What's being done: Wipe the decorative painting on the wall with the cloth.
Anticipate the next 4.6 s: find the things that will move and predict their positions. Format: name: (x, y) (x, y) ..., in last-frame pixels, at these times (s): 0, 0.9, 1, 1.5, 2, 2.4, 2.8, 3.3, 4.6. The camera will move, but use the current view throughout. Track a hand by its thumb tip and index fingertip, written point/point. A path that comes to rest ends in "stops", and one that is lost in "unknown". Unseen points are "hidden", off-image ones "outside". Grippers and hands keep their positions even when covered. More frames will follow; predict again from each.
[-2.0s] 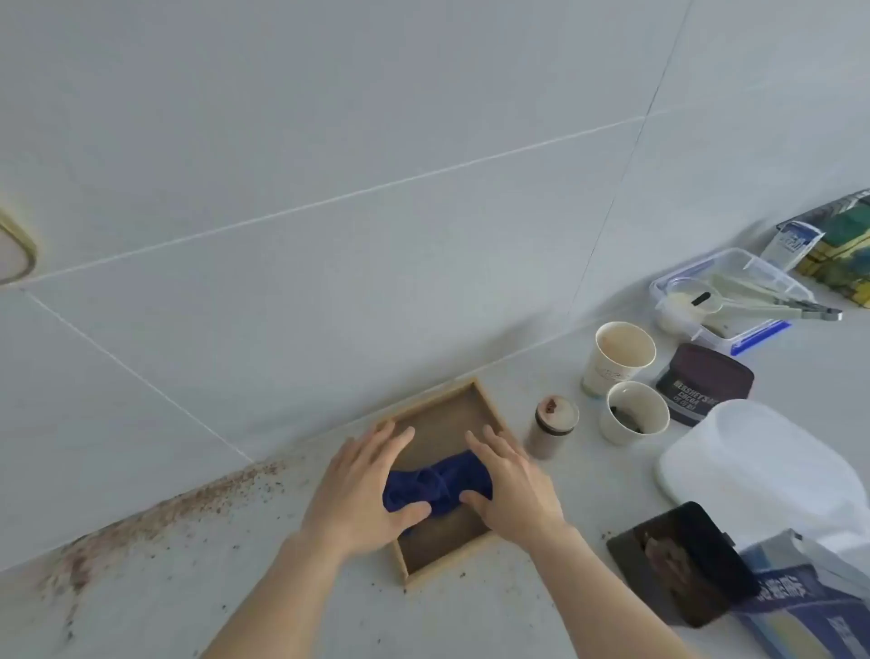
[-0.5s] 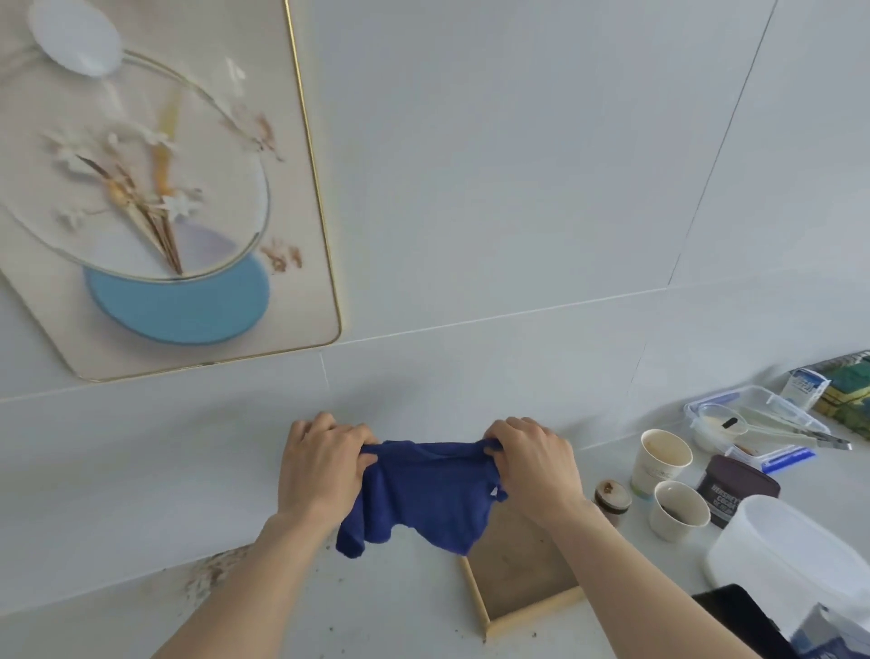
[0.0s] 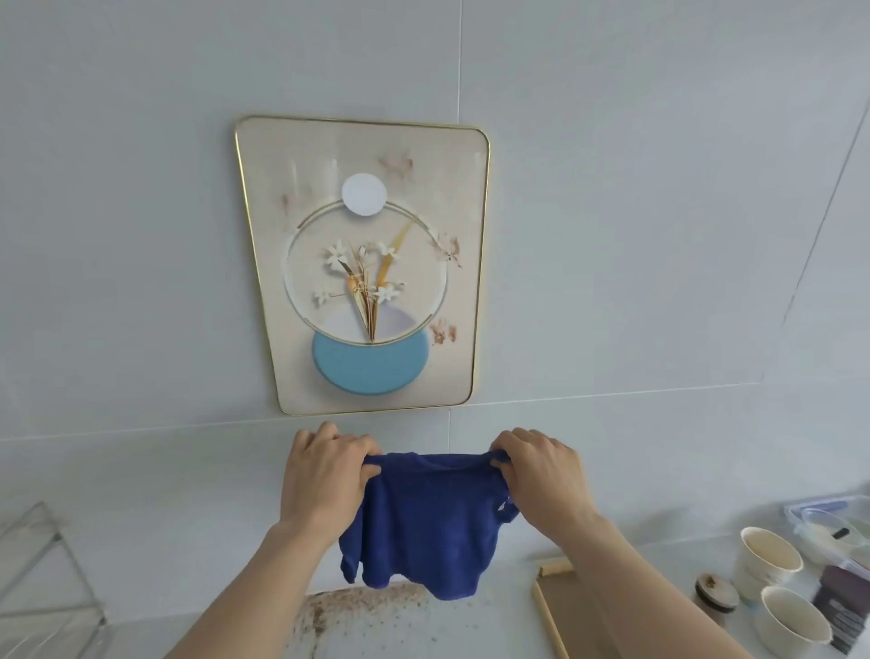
dark blue cloth: (430, 519) (419, 477) (417, 480) (467, 326) (434, 360) (442, 351) (455, 320) (444, 404) (455, 280)
left hand: (375, 451)/(380, 450) (429, 387)/(439, 380) (429, 395)/(447, 378) (414, 332)/(411, 294) (405, 313)/(404, 274) (406, 315)/(403, 274) stops
right hand: (505, 450)/(498, 456) (450, 379)/(412, 400) (441, 397)/(419, 403) (476, 311)/(490, 297) (435, 365)/(428, 346) (463, 341)/(436, 337) (481, 309)/(458, 294) (467, 397)/(439, 379) (481, 247)/(461, 234)

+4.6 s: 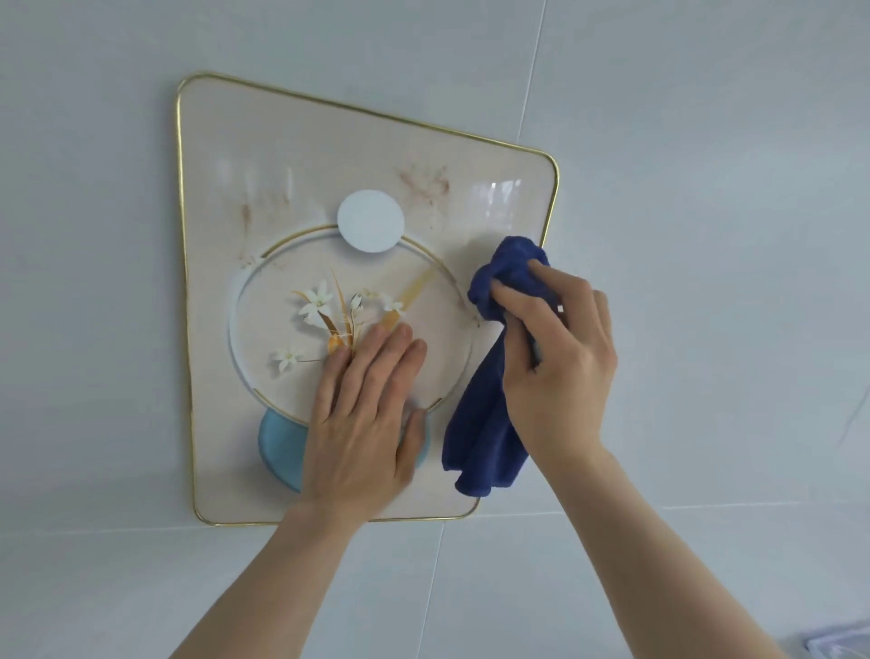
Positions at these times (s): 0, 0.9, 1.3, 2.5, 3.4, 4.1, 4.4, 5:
dark blue cloth: (495, 367) (494, 324) (466, 415) (423, 263) (438, 276) (473, 406) (463, 405) (319, 304)
left hand: (411, 399)/(408, 337) (402, 346)/(400, 284) (403, 347)/(398, 284) (397, 334)/(369, 248) (399, 332)/(369, 246) (396, 344)/(368, 242) (359, 331)/(338, 236) (293, 367)/(176, 241)
right hand: (529, 318)/(505, 296) (533, 274)/(504, 252) (502, 375)/(473, 349) (430, 211)/(398, 185) (453, 222)/(419, 191) (477, 341)/(443, 335) (459, 311)/(432, 291) (339, 236)/(301, 202)

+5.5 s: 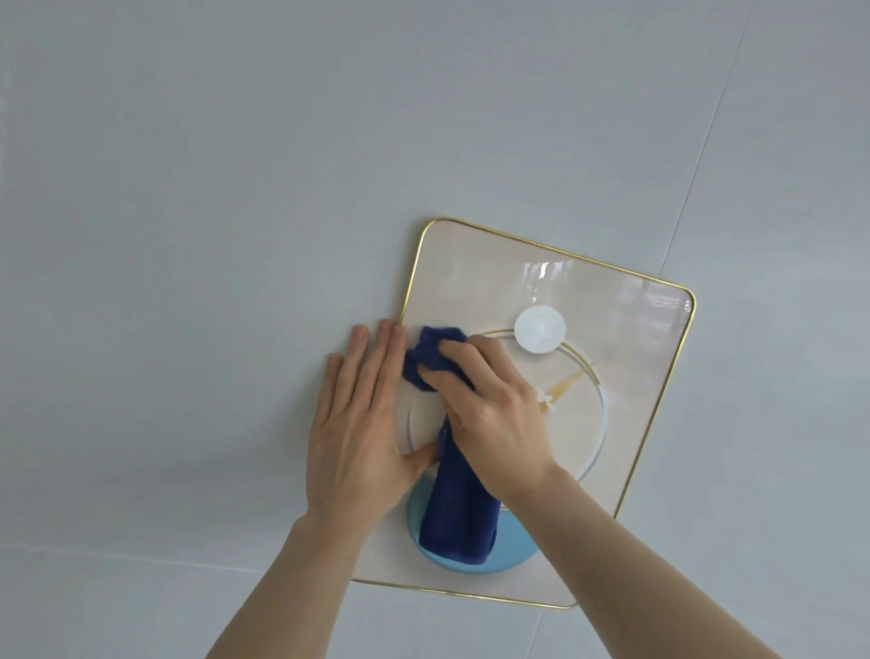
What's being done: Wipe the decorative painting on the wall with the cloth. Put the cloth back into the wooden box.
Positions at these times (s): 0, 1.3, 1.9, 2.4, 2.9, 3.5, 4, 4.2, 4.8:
dark blue cloth: (451, 448) (484, 493) (503, 498) (572, 657) outside outside outside outside outside
left hand: (446, 429)/(388, 329) (459, 433)/(388, 329) (452, 448)/(387, 328) (444, 443)/(389, 334) outside/(554, 624) outside outside outside outside
right hand: (465, 391)/(441, 379) (481, 431)/(458, 422) (520, 446)/(508, 419) (548, 541)/(533, 535) outside/(600, 651) outside outside outside outside

